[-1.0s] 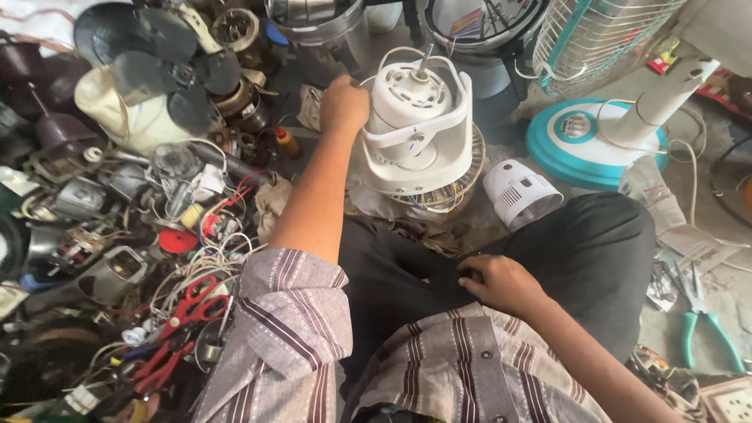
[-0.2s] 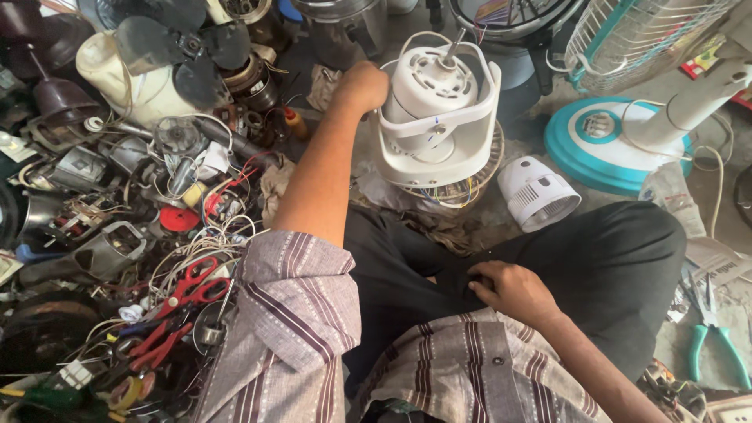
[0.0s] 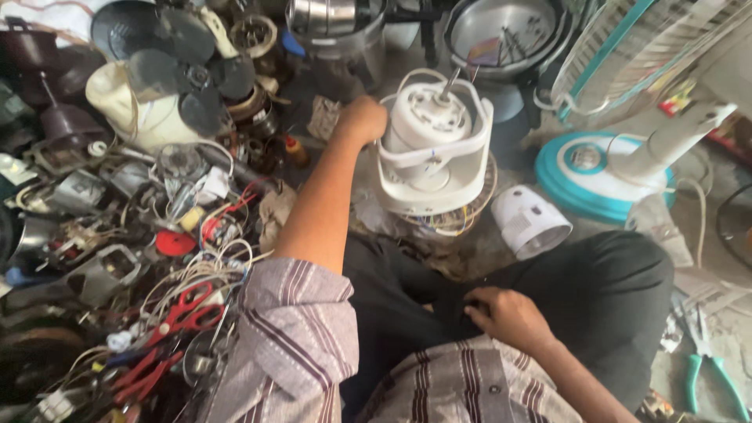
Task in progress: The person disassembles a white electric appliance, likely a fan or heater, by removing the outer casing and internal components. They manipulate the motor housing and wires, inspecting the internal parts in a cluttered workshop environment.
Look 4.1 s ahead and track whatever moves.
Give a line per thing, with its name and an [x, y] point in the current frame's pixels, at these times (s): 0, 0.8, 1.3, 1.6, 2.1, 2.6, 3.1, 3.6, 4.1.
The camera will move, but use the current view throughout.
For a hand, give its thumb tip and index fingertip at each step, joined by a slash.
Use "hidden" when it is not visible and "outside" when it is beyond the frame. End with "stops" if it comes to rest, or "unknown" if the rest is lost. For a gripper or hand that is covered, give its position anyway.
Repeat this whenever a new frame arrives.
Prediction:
right hand: [469, 312]/[472, 300] [473, 299]/[476, 294] [476, 298]/[477, 291] [474, 298]/[476, 292] [474, 299]/[477, 294] [473, 298]/[476, 293] [480, 273]/[480, 264] [452, 79]/[463, 83] [461, 81]/[454, 67]

